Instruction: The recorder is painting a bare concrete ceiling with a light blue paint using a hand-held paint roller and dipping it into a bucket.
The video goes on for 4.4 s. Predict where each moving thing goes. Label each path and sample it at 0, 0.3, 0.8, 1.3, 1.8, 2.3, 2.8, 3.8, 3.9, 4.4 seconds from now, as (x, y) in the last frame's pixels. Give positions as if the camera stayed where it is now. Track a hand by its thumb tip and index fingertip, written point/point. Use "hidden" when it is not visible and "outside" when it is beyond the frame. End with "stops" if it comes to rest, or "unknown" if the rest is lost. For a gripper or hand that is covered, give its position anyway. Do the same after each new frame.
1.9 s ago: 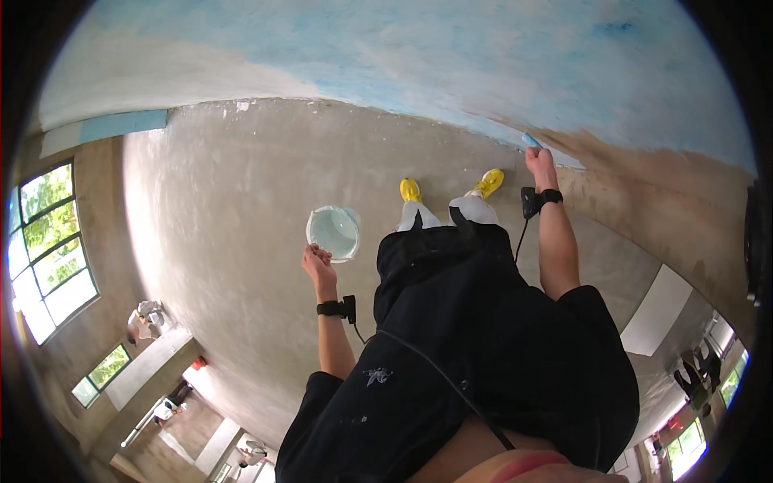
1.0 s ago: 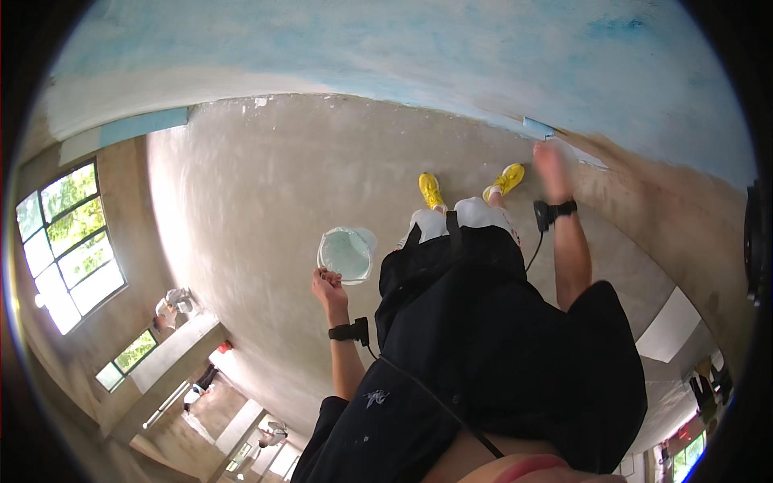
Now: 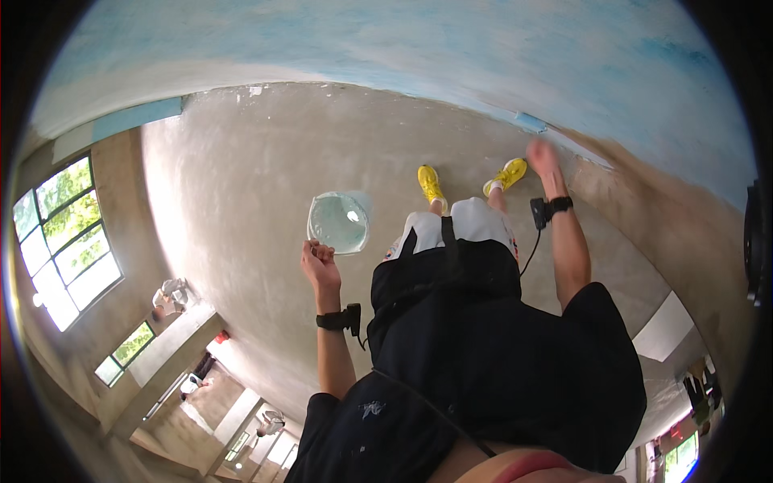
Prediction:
small white paint bucket: (339, 222) (339, 227) (338, 240) (339, 244) (340, 238) (331, 226) (330, 197) (392, 197) (394, 201) (399, 206)
small blue paint roller: (530, 122) (537, 115) (513, 115) (510, 106) (493, 109) (525, 110) (494, 132) (429, 171) (427, 177) (444, 173)
left hand: (306, 241)/(315, 244) (306, 244)/(316, 246) (304, 270)/(316, 271) (308, 270)/(319, 270) (301, 265)/(316, 265) (303, 231)/(315, 231) (304, 189)/(320, 192) (372, 162)/(388, 175) stops
right hand: (536, 141)/(544, 145) (547, 149)/(551, 156) (514, 120)/(522, 123) (526, 132)/(533, 140) (502, 115)/(510, 121) (551, 149)/(557, 157) (534, 212)/(528, 225) (496, 251)/(492, 268) (492, 251)/(490, 267) (500, 242)/(497, 257)

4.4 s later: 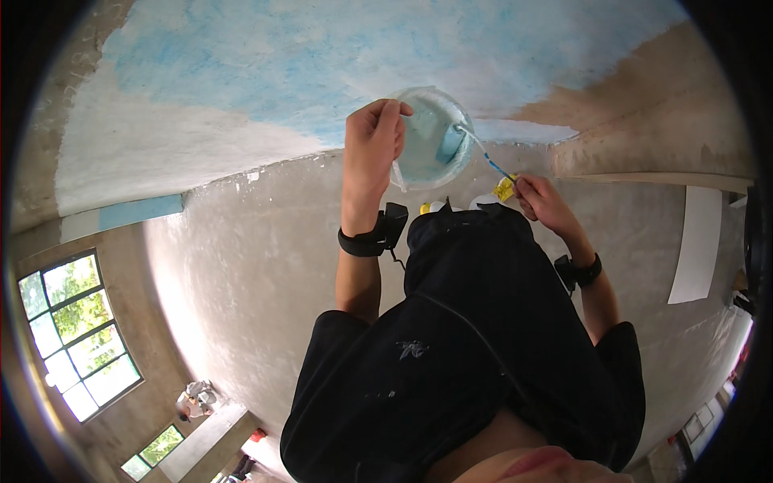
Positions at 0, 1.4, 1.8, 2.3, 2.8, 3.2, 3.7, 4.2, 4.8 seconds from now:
small white paint bucket: (428, 138) (439, 128) (440, 128) (440, 129) (434, 121) (439, 120) (453, 114) (467, 107) (520, 121)
small blue paint roller: (451, 142) (452, 121) (432, 140) (437, 141) (460, 114) (460, 122) (484, 98) (482, 97) (510, 108)
left hand: (396, 103)/(411, 116) (425, 91)/(436, 107) unknown
right hand: (519, 182)/(523, 199) (536, 173)/(545, 195) (508, 155)/(519, 176) (495, 139)/(514, 153) (530, 175)/(536, 177) (539, 172)/(545, 174) (538, 171)/(540, 177) (540, 175)/(543, 182) (550, 197)/(556, 202)

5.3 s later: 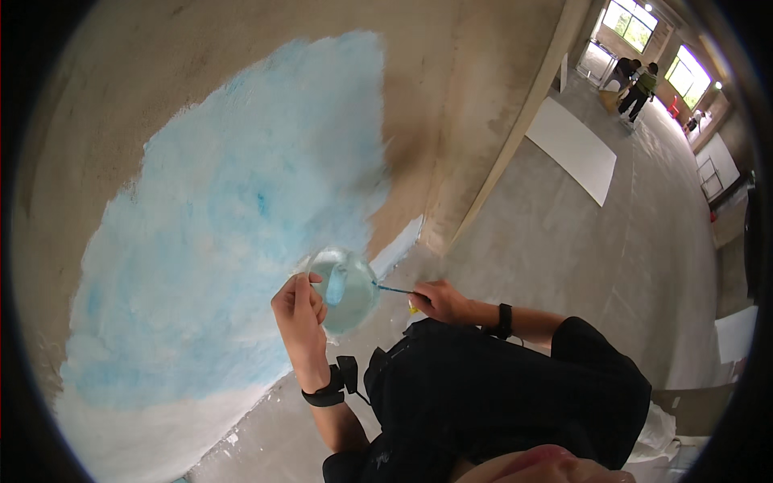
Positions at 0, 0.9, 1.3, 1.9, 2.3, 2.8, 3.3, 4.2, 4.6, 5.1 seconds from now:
small white paint bucket: (337, 290) (333, 291) (332, 294) (330, 294) (320, 296) (312, 326) (300, 373) (355, 420) (335, 411) (325, 403)
small blue paint roller: (336, 285) (334, 283) (333, 284) (335, 287) (338, 291) (334, 289) (362, 270) (363, 278) (364, 252) (364, 245)
left hand: (304, 276)/(319, 282) (301, 278)/(316, 284) (299, 281)/(313, 287) (295, 281)/(311, 287) (292, 278)/(307, 283) (285, 316)/(298, 318) (286, 376)/(297, 373) (347, 446)/(356, 439) (327, 433)/(337, 427) (318, 426)/(326, 421)
right hand: (414, 298)/(421, 299) (411, 297)/(418, 296) (410, 296)/(415, 296) (412, 296)/(419, 296) (410, 292)/(424, 294) (401, 290)/(417, 292) (397, 269)/(405, 276) (374, 270)/(375, 267) (392, 239)/(395, 238) (400, 236)/(403, 236)

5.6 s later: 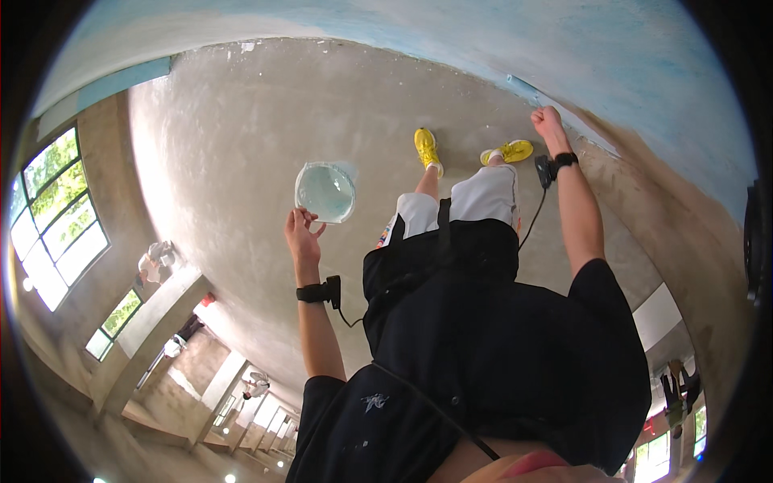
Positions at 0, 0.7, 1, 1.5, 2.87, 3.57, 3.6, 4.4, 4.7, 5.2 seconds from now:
small white paint bucket: (326, 192) (332, 189) (329, 201) (316, 223) (315, 202) (326, 182) (325, 182) (321, 198) (332, 188) (330, 204)
small blue paint roller: (523, 87) (569, 81) (499, 63) (480, 63) (544, 84) (585, 111) (580, 107) (554, 85) (604, 107) (565, 106)
left hand: (297, 208)/(307, 210) (316, 204)/(322, 204) (312, 219)/(318, 219) (304, 240)/(309, 240) (301, 217)/(307, 217) (308, 198)/(316, 200) (308, 198)/(315, 201) (308, 213)/(312, 212) (316, 200)/(321, 200) (311, 227)/(316, 227)
right hand: (541, 110)/(547, 113) (585, 162)/(583, 174) (530, 111)/(534, 119) (506, 94)/(511, 97) (570, 133)/(573, 142) (599, 165)/(596, 169) (594, 157)/(590, 160) (574, 132)/(570, 131) (619, 177)/(615, 176) (575, 130)/(578, 130)

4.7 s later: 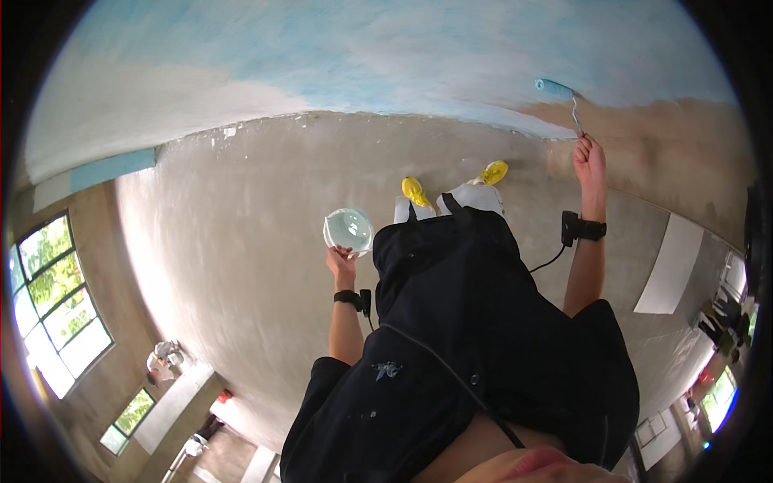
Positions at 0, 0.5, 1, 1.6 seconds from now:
small white paint bucket: (348, 232) (350, 245) (358, 268) (347, 218)
small blue paint roller: (554, 88) (527, 109) (520, 114) (521, 106)
left hand: (335, 246)/(340, 246) (335, 270)/(341, 269) (343, 295)/(348, 292) (335, 231)/(345, 230)
right hand: (585, 136)/(582, 135) (541, 126)/(543, 124) (531, 116)/(534, 115) (555, 145)/(550, 150)

